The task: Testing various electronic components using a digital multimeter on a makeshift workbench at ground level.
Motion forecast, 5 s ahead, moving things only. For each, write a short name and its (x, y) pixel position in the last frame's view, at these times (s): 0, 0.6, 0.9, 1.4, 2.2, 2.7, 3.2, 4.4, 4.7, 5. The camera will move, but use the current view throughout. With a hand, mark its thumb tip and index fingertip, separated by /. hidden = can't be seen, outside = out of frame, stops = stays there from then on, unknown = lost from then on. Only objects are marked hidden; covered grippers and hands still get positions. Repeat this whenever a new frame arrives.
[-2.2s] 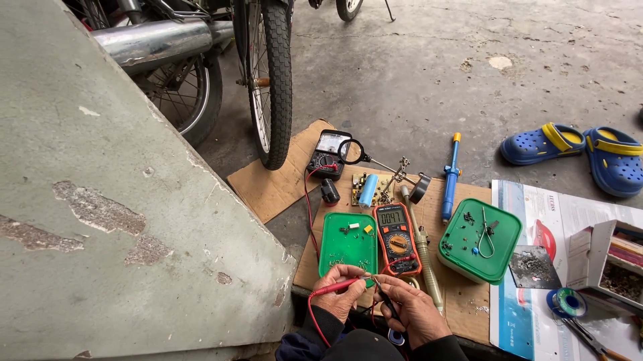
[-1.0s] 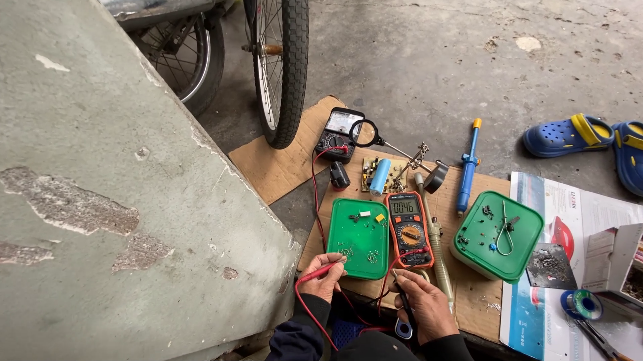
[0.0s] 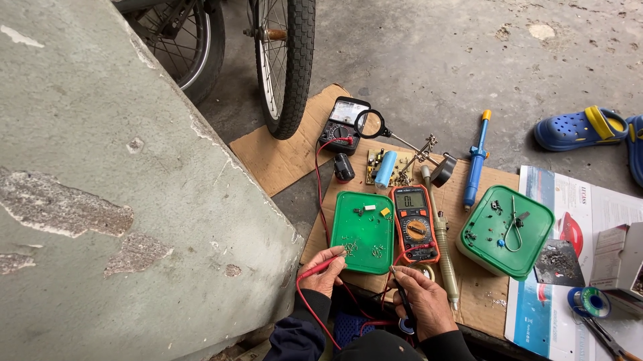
red multimeter probe: (318, 267) (342, 270) (338, 269) (336, 269) (337, 269) (343, 271) (343, 269) (329, 270) stops
black multimeter probe: (403, 296) hidden hidden hidden (398, 280) (399, 281) (399, 283) (386, 283) stops
tiny resistor: hidden hidden hidden hidden (379, 255) (379, 257) (380, 258) (364, 261) stops
left hand: (342, 258)/(343, 250) (366, 261)/(362, 256) (361, 260)/(358, 255) (360, 258)/(358, 255) (368, 255)/(368, 253) (374, 259)/(372, 256) (374, 258)/(374, 257) (355, 258)/(356, 258) stops
right hand: (397, 273)/(389, 269) (393, 257)/(391, 252) (390, 255)/(389, 245) (390, 253)/(386, 246) (392, 267)/(382, 258) (392, 268)/(382, 260) (392, 269)/(383, 262) (376, 266)/(369, 263) stops

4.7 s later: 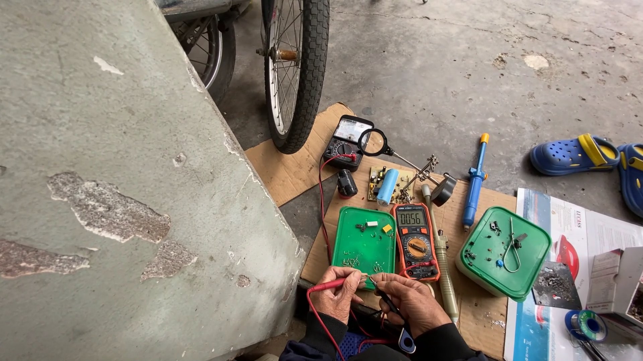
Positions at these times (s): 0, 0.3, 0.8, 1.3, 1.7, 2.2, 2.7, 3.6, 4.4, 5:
red multimeter probe: (332, 284) (331, 284) (330, 284) (329, 285) (329, 284) (322, 278) (317, 275) (313, 277) (323, 281) (342, 286)
black multimeter probe: (388, 300) (388, 300) (387, 300) (386, 299) (385, 301) (408, 303) (407, 304) hidden hidden hidden
tiny resistor: (366, 277) (365, 276) (365, 276) (364, 276) (364, 277) (353, 267) hidden hidden hidden hidden
left hand: (357, 274)/(357, 274) (356, 273)/(356, 274) (356, 274)/(356, 274) (356, 274)/(355, 275) (356, 274)/(355, 275) (347, 267)/(345, 268) (341, 264)/(339, 264) (336, 263)/(335, 263) (348, 268)/(348, 269) (368, 275)/(365, 275)
right hand: (377, 284)/(370, 279) (377, 283)/(370, 279) (378, 283)/(370, 279) (378, 284)/(369, 278) (377, 284)/(368, 279) (396, 280)/(392, 278) (394, 280)/(394, 281) (392, 275)/(386, 272) stops

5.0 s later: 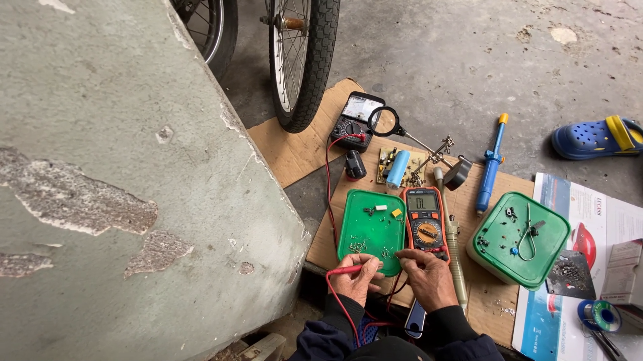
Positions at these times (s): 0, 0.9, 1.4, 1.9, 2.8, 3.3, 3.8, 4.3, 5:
red multimeter probe: (348, 270) (351, 269) (357, 265) (359, 261) (362, 258) (363, 262) (363, 265) stops
left hand: (375, 259)/(372, 259) (379, 261)/(376, 261) (384, 259)/(381, 256) (387, 256)/(383, 253) (390, 253)/(385, 252) (391, 258)/(385, 256) (389, 261)/(384, 259) (389, 262)/(384, 260) (387, 266)/(382, 264)
right hand: (403, 258)/(394, 257) (406, 259)/(395, 256) (405, 259)/(394, 257) (405, 260)/(394, 257) (403, 261)/(394, 257) (404, 267)/(394, 259) (406, 270)/(394, 264) (404, 269)/(393, 264) (403, 273)/(390, 271)

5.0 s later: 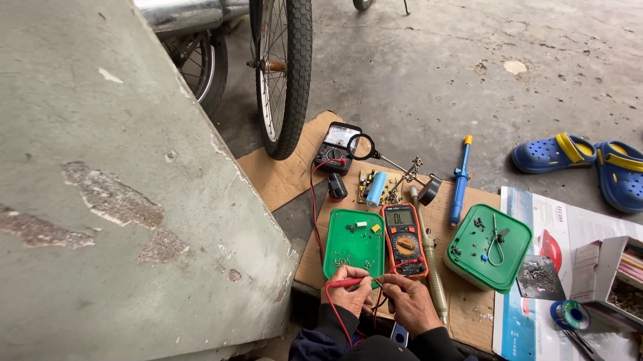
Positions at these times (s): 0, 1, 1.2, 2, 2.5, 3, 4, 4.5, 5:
red multimeter probe: (347, 282) (341, 287) (340, 287) (317, 281) (317, 281) (329, 281) (330, 280) (338, 278) (339, 278)
black multimeter probe: (389, 298) (383, 299) (382, 300) (388, 283) (387, 284) hidden hidden hidden hidden
tiny resistor: (373, 279) (370, 285) (369, 284) (346, 274) (344, 268) hidden hidden hidden hidden
left hand: (371, 279)/(366, 277) (367, 284)/(363, 283) (367, 283)/(363, 282) (343, 272)/(338, 272) (342, 268)/(339, 269) (354, 268)/(353, 267) (354, 267)/(354, 266) (368, 263)/(367, 264) (368, 263)/(365, 266)
right hand: (386, 285)/(375, 284) (385, 292)/(373, 289) (384, 291)/(373, 289) (383, 279)/(380, 278) (381, 274)/(379, 271) (375, 269)/(374, 263) (379, 262)/(372, 259) (382, 265)/(375, 262) (383, 267)/(375, 265)

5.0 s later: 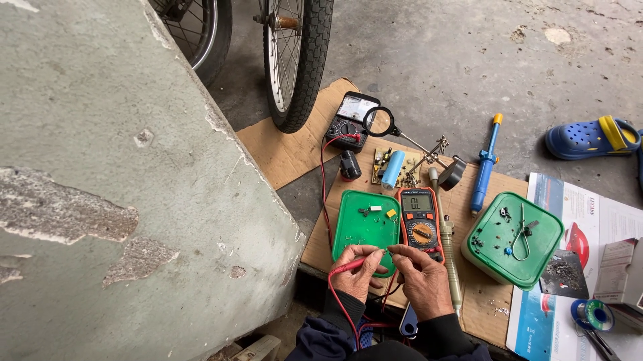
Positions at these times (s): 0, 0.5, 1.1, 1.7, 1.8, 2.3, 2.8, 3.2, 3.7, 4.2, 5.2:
red multimeter probe: (349, 266) (346, 266) (346, 264) (344, 262) (344, 262) (343, 262) (342, 262) (342, 262) (366, 223) (351, 221) (335, 264)
black multimeter probe: hidden hidden (400, 277) (401, 278) (401, 278) (401, 277) (401, 277) (401, 276) (439, 295) (435, 295) hidden
tiny resistor: (386, 251) (386, 252) (383, 253) (380, 254) (380, 254) (380, 255) (380, 255) (380, 255) (390, 216) (376, 213) hidden
left hand: (381, 252)/(377, 254) (379, 252)/(377, 254) (376, 252)/(375, 254) (372, 250)/(370, 253) (372, 250)/(370, 252) (372, 250)/(370, 253) (372, 250)/(370, 253) (372, 250)/(370, 252) (390, 215)/(386, 220) (374, 213)/(371, 216) (360, 254)/(357, 249)
right hand: (397, 256)/(387, 253) (399, 259)/(389, 255) (397, 259)/(387, 256) (396, 261)/(387, 256) (396, 261)/(387, 256) (396, 261)/(387, 257) (395, 261)/(387, 256) (395, 260)/(387, 255) (436, 277)/(430, 269) (429, 274)/(423, 268) (392, 258)/(392, 255)

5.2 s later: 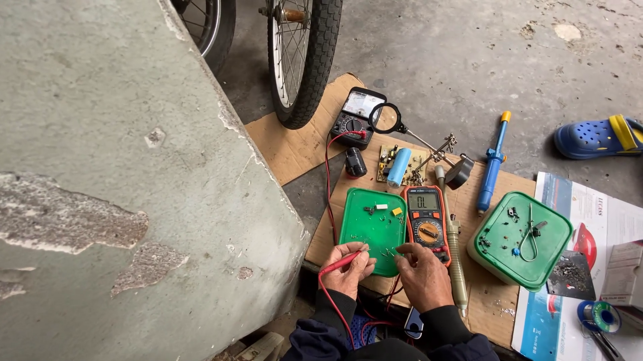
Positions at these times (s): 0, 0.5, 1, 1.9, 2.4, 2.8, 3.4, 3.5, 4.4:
left hand: (365, 253)/(362, 247) (365, 255)/(363, 251) (367, 256)/(364, 251) (373, 255)/(370, 251) (372, 254)/(369, 252) (374, 252)/(372, 250) stops

